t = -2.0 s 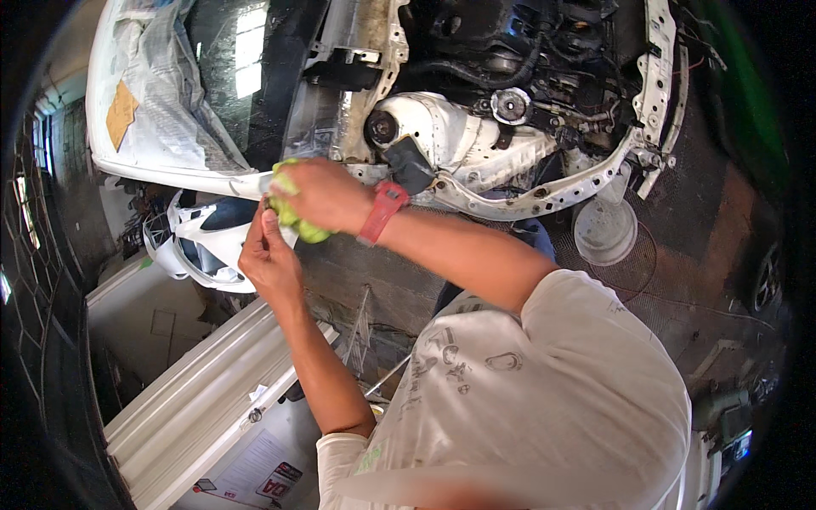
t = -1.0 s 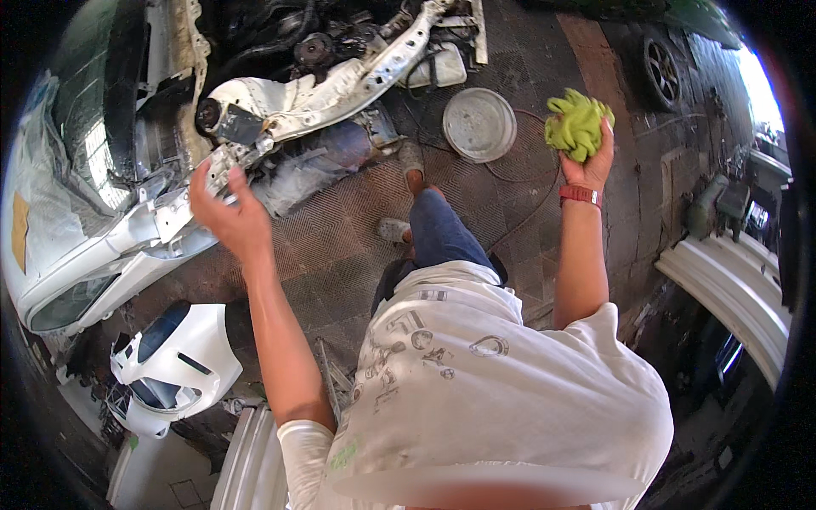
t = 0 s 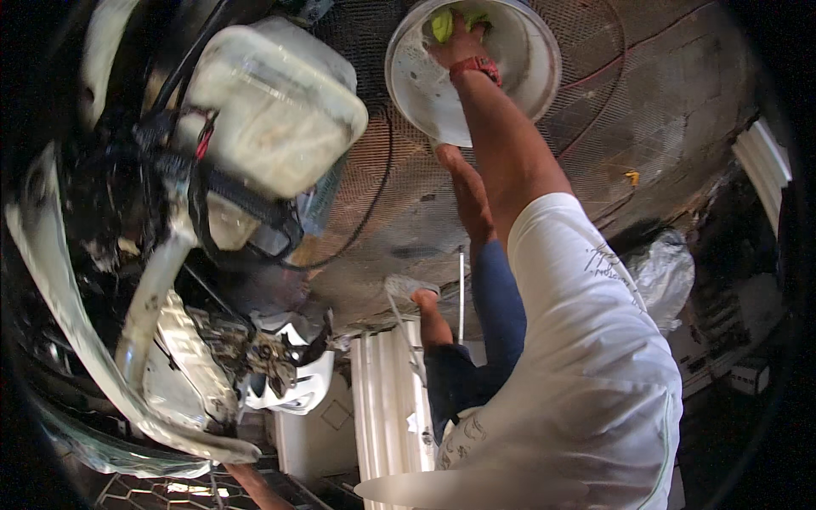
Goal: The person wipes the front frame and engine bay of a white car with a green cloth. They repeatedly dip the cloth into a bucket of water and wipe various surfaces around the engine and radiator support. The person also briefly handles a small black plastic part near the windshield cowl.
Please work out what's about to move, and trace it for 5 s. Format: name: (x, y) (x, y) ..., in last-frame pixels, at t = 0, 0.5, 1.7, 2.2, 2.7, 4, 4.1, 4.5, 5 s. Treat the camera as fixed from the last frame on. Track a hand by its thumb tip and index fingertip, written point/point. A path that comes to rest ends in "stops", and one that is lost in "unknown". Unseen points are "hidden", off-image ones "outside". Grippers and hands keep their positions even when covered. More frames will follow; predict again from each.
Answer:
green cloth: (449, 24) (485, 83) outside hidden (41, 368) stops
dark sandpaper pad with yellow backing: (205, 449) (205, 449) (205, 449) (205, 449) (205, 449) (139, 484) (158, 491) (231, 507) (209, 501)
curved metal hood hinge arm: hidden hidden hidden (221, 503) (204, 464) (191, 487) (200, 497) (215, 502) (218, 500)
left hand: (212, 443)/(188, 433) (220, 424)/(194, 417) (205, 483)/(191, 473) (223, 506)/(213, 500) (216, 465)/(191, 462) (201, 505)/(188, 461) outside/(195, 471) (231, 508)/(213, 487) (227, 508)/(221, 501)
right hand: (436, 51)/(455, 15) (507, 60)/(477, 57) outside unknown

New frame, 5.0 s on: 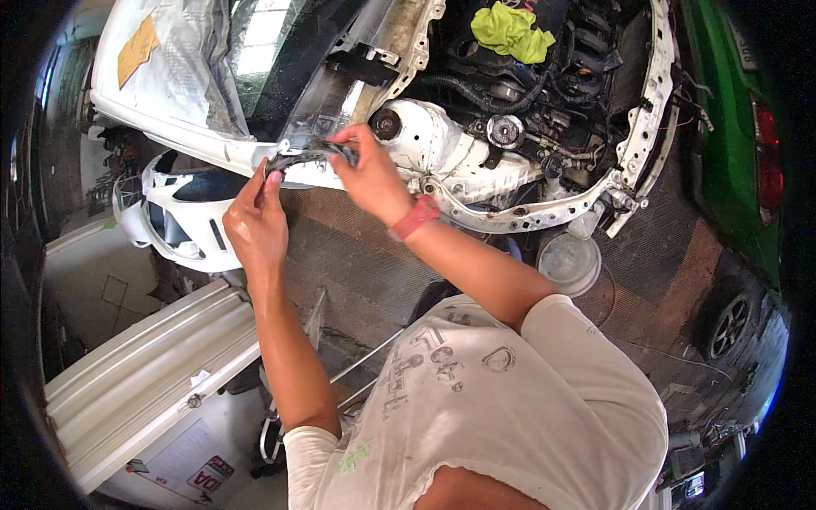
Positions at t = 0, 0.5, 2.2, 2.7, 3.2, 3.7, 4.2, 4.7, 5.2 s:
dark sandpaper pad with yellow backing: (342, 152) (318, 135) (316, 150) (306, 152) (300, 155) (315, 152) (323, 145) (302, 154) (295, 158)
curved metal hood hinge arm: (293, 159) (283, 166) (279, 167) stops
left hand: (274, 173)/(262, 162) (266, 179)/(258, 169) (267, 185)/(260, 173) (267, 185)/(260, 174) (267, 186)/(258, 178) (268, 187)/(260, 178) (268, 186)/(261, 174) stops
right hand: (330, 158)/(340, 140) (319, 135)/(324, 135) (318, 167)/(301, 164) (316, 165)/(306, 166) (304, 155)/(303, 157) (335, 154)/(324, 162) (337, 148)/(326, 154) (316, 165)/(302, 164) (299, 155)/(293, 155)

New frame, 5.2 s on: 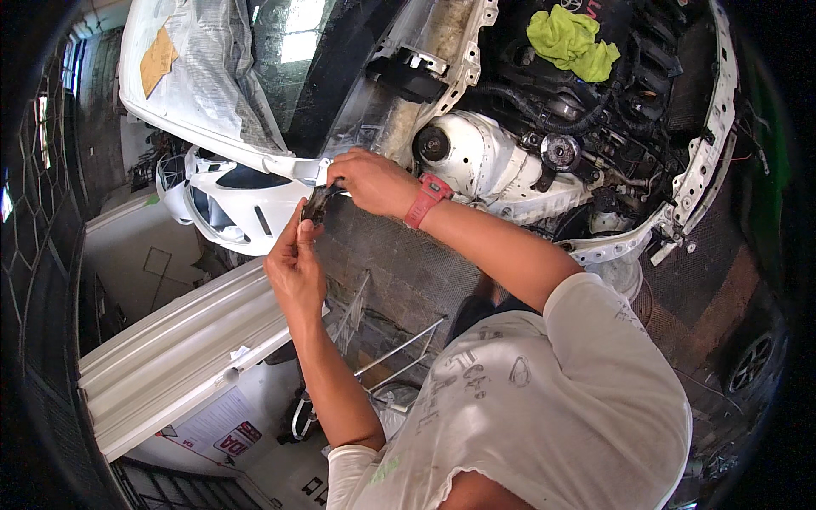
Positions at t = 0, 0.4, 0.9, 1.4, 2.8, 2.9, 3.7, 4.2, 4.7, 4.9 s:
dark sandpaper pad with yellow backing: (335, 186) (361, 176) (342, 180) (330, 189) (319, 194) (332, 185) (331, 187) (355, 161) (317, 177) (335, 178)
right hand: (340, 179)/(333, 178) (360, 186)/(360, 182) (340, 186)/(334, 185) (341, 189)/(333, 187) (320, 195)/(324, 185) (323, 195)/(328, 185) (316, 201)/(322, 182) (346, 168)/(355, 150) (318, 193)/(315, 158) (329, 193)/(327, 159)

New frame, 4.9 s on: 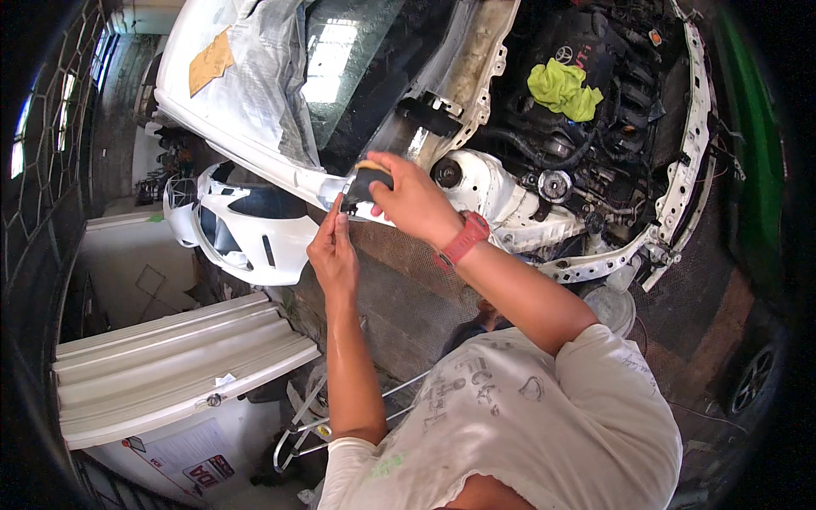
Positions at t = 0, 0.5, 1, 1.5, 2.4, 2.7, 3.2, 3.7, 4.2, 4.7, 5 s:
dark sandpaper pad with yellow backing: (370, 182) (376, 185) (377, 184) (371, 193) (375, 190) (412, 173) (385, 177) (399, 189) (411, 201) (511, 215) (565, 264)
curved metal hood hinge arm: (348, 207) (354, 204) (356, 202) (352, 204) (352, 205) (354, 202) (358, 206) (361, 208) (365, 209) (437, 205) (447, 201)
left hand: (340, 214)/(337, 201) (343, 214)/(338, 200) (343, 213)/(339, 200) (340, 215)/(337, 204) (342, 216)/(338, 205) (344, 213)/(338, 201) (348, 214)/(342, 199) (350, 217)/(344, 198) (355, 220)/(350, 201) (438, 216)/(424, 199) (469, 227)/(459, 201)
right hand: (365, 192)/(364, 167) (381, 187)/(371, 175) (383, 191)/(367, 188) (385, 192)/(376, 186) (367, 212)/(371, 190) (399, 184)/(410, 169) (391, 174)/(386, 168) (390, 191)/(384, 191) (422, 197)/(411, 197) (516, 222)/(507, 208) (558, 258)/(568, 246)

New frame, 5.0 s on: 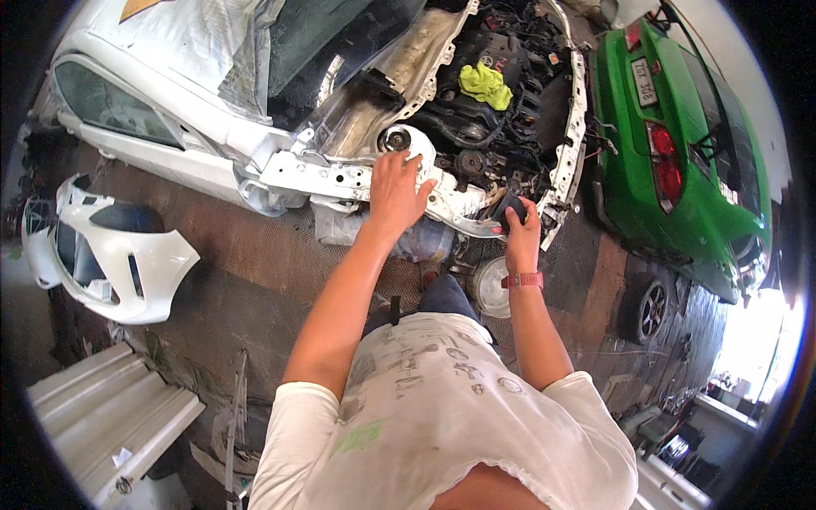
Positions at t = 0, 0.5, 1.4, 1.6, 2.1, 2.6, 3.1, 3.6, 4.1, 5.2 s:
green cloth: (485, 85) (485, 85) (485, 85) (485, 85) (485, 85) (471, 80) (513, 92) (415, 95) (537, 207) (552, 211)
dark sandpaper pad with yellow backing: (511, 212) (415, 211) (371, 226) (374, 237) (367, 272) (360, 287) (372, 196) (366, 123) hidden hidden
curved metal hood hinge arm: (405, 161) (388, 165) stops
left hand: (433, 182)/(420, 159) (408, 219)/(402, 200) (370, 234)/(355, 226) (373, 245)/(358, 237) (367, 280)/(352, 273) (362, 293)/(342, 280) (365, 192)/(355, 179) (374, 121)/(365, 111) (369, 137)/(361, 139) (353, 145)/(342, 148)
right hand: (505, 207)/(510, 198) (425, 205)/(430, 199) (375, 118)/(382, 82) (372, 107)/(369, 91) (378, 103)/(377, 88) (462, 97)/(478, 72) (523, 89)/(521, 80) (422, 70)/(427, 71) (545, 179)/(543, 183) (573, 189)/(569, 190)

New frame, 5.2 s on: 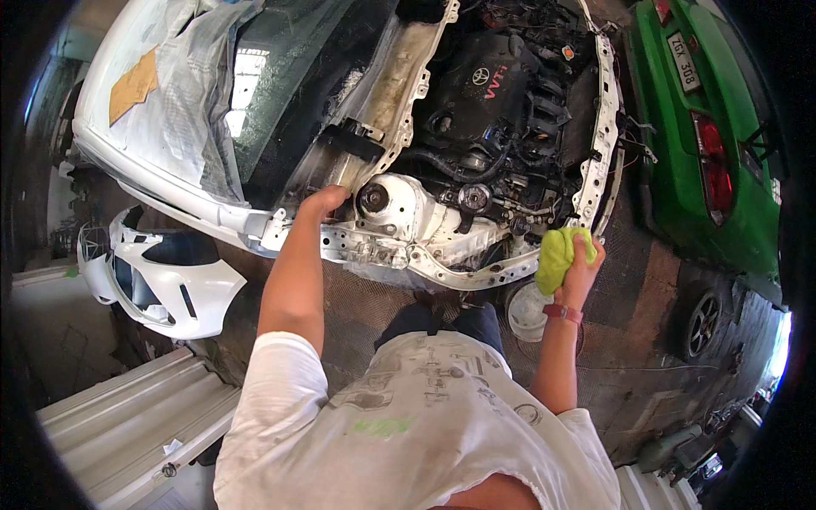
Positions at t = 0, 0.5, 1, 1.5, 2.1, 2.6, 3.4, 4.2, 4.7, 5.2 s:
green cloth: (558, 258) (424, 174) (441, 132) (522, 235) (523, 231) (385, 176) (470, 179) (304, 200) (334, 162) (339, 168)
dark sandpaper pad with yellow backing: hidden hidden hidden hidden (382, 174) hidden hidden (330, 405) (299, 385) (317, 396)
left hand: (350, 192)/(345, 193) (378, 185)/(378, 172) (391, 108)/(388, 96) (423, 103)/(408, 84) (379, 166)/(380, 159) (333, 267)/(331, 253) (339, 414)/(339, 413) (329, 401)/(331, 400) (296, 385)/(299, 381) (311, 390)/(317, 386)
right hand: (582, 233)/(581, 231) (451, 141)/(434, 139) (448, 115)/(455, 116) (519, 227)/(529, 226) (520, 219)/(530, 212) (376, 192)/(376, 172) (513, 158)/(488, 144) (299, 194)/(306, 184) (336, 151)/(347, 140) (338, 176)/(341, 170)

